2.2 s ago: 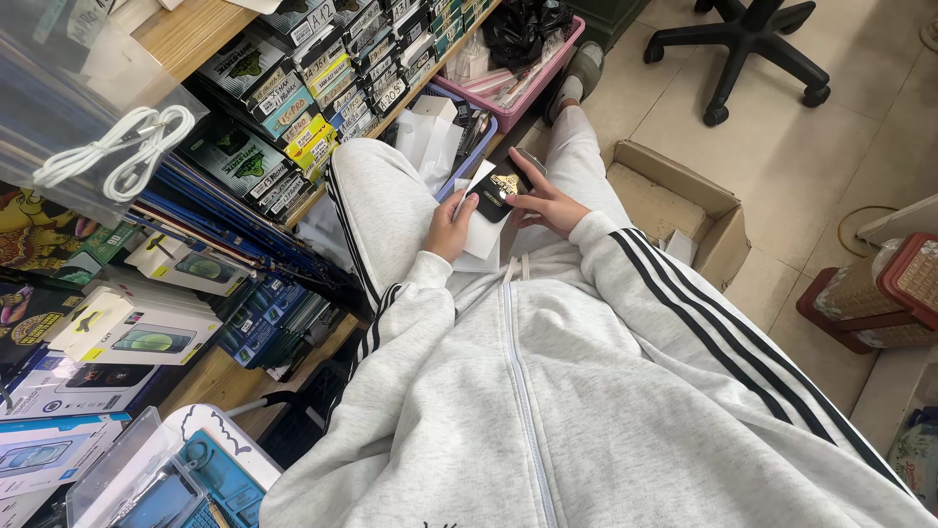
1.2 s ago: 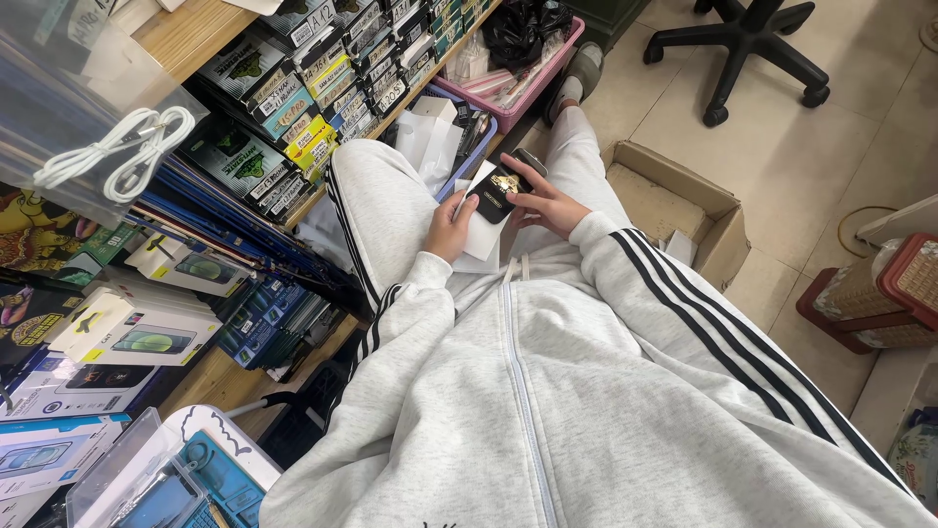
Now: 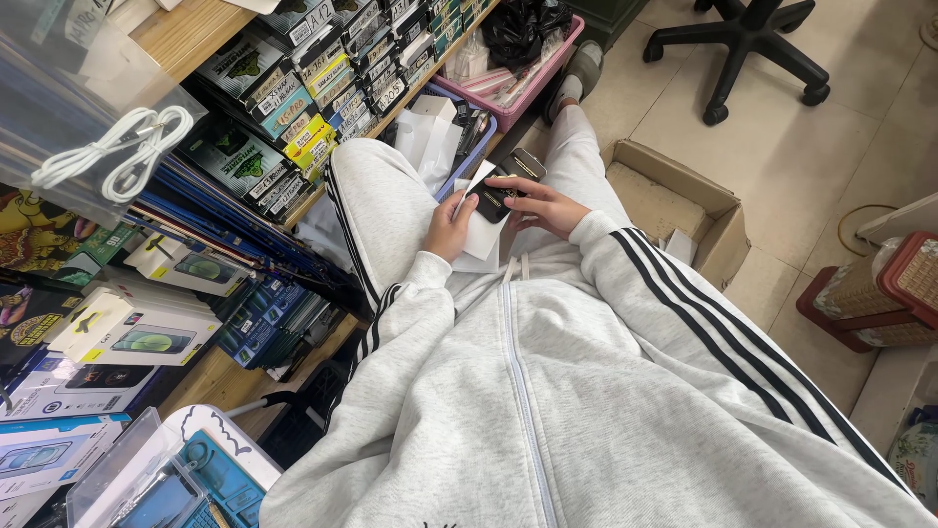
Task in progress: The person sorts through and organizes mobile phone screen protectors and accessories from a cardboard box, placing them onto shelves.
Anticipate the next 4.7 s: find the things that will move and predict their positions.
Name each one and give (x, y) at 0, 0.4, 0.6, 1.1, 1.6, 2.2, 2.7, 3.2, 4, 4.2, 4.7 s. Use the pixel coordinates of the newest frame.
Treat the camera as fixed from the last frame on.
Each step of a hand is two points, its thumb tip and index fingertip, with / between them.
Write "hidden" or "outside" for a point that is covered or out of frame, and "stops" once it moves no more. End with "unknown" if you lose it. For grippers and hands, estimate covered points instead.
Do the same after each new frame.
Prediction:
right hand: (505, 200)/(488, 178) (504, 201)/(489, 177) (504, 201)/(489, 177) (504, 197)/(489, 176) (505, 195)/(491, 176) (505, 195)/(491, 178) (504, 195)/(492, 176) (507, 191)/(502, 152) (509, 191)/(499, 155) (503, 206)/(483, 181) (507, 198)/(492, 170)

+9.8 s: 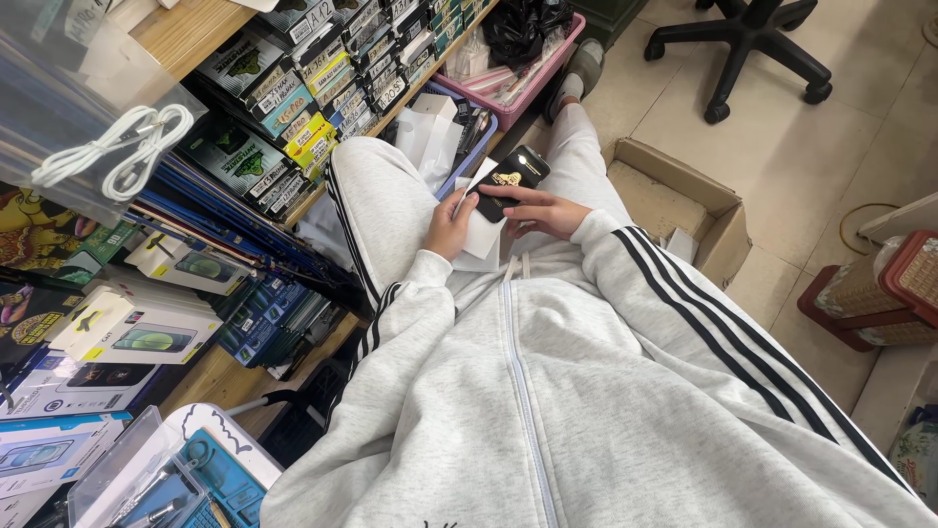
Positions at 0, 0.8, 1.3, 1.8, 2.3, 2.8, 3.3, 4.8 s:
right hand: (506, 211)/(484, 185) (507, 200)/(491, 174) (505, 204)/(489, 174) (507, 210)/(486, 196) (509, 200)/(497, 198) (509, 192)/(498, 164) (507, 216)/(490, 215) (509, 198)/(495, 192)

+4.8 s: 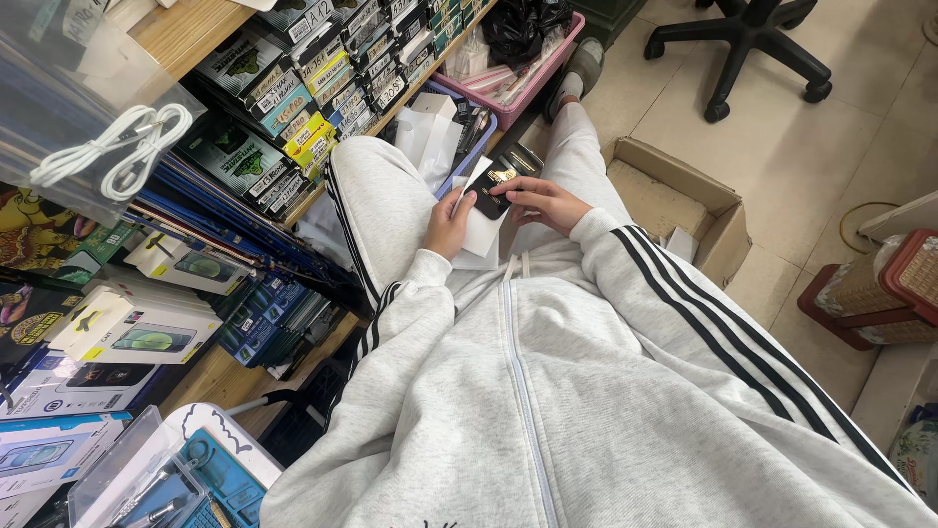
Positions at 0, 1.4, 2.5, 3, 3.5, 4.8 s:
black screen protector with gold logo: (504, 179) (508, 178) (489, 88) (485, 54) (527, 31) (508, 44)
bunch of white paper sleeves: (476, 224) (487, 230) (473, 172) (492, 132) (466, 113) (460, 112)
left hand: (479, 193)/(481, 201) (488, 193)/(480, 195) (464, 146)/(473, 150) (468, 105)/(483, 112) (472, 98)/(477, 116) (463, 97)/(467, 122)
right hand: (508, 195)/(495, 190) (511, 197)/(500, 161) (491, 87)/(487, 86) (491, 46)/(489, 50) (538, 30)/(538, 27) (519, 47)/(516, 44)

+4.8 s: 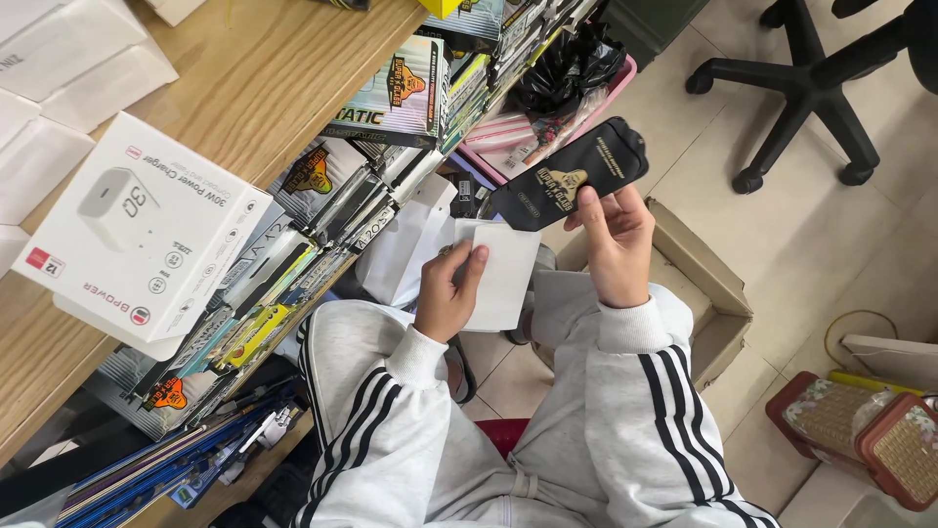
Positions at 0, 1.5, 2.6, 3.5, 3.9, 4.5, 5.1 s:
black screen protector with gold logo: (569, 176) (506, 210) hidden hidden hidden hidden hidden
white paper sleeve: (501, 276) (491, 277) (753, 211) (701, 379) (686, 345) stops
bunch of white paper sleeves: (472, 264) (462, 265) (491, 277) (508, 281) (501, 281) (469, 265) (474, 273)
left hand: (482, 248)/(480, 275) (471, 244)/(478, 267) (484, 255)/(503, 259) (512, 261)/(524, 268) (503, 265)/(516, 255) (472, 252)/(455, 238) (477, 254)/(469, 252)
right hand: (585, 191)/(582, 179) (523, 233)/(530, 179) (737, 213)/(760, 190) (683, 401)/(684, 405) (705, 334)/(701, 344) (488, 210)/(482, 197) (490, 221)/(497, 237)

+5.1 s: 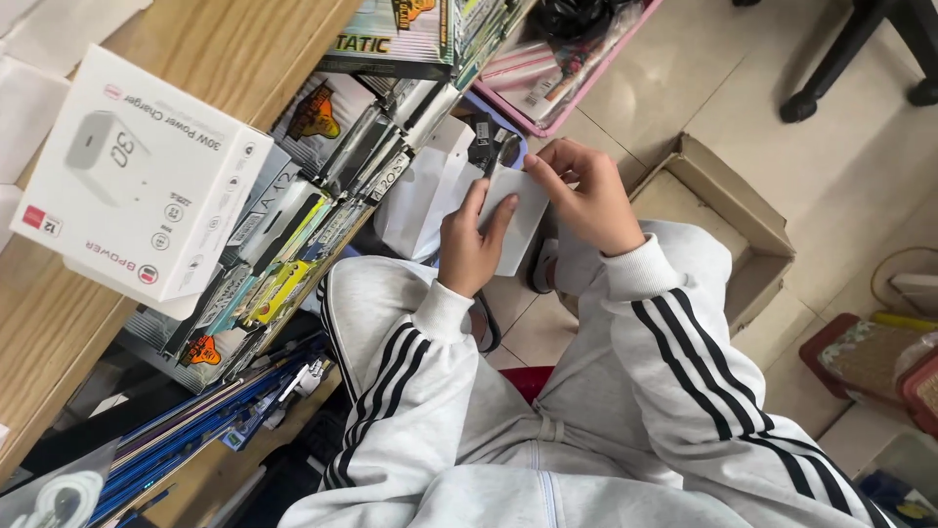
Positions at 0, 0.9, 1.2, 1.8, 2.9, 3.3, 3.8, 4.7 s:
bunch of white paper sleeves: (509, 220) (520, 226) (525, 217) (509, 208) (488, 210) stops
black screen protector with gold logo: hidden (542, 160) (556, 139) (623, 107) (529, 143) (528, 136) (519, 135) (525, 141)
left hand: (512, 199)/(502, 198) (518, 200)/(511, 204) (524, 206)/(517, 225) (505, 189)/(507, 210) (483, 189)/(488, 216) (481, 185)/(489, 211) (476, 183)/(484, 210) (482, 187)/(494, 202)
right hand: (526, 162)/(533, 180) (548, 138)/(547, 137) (553, 122)/(548, 139) (665, 93)/(650, 91) (516, 172)/(514, 108) (510, 200)/(481, 163) (512, 216)/(482, 186) (518, 191)/(500, 146)

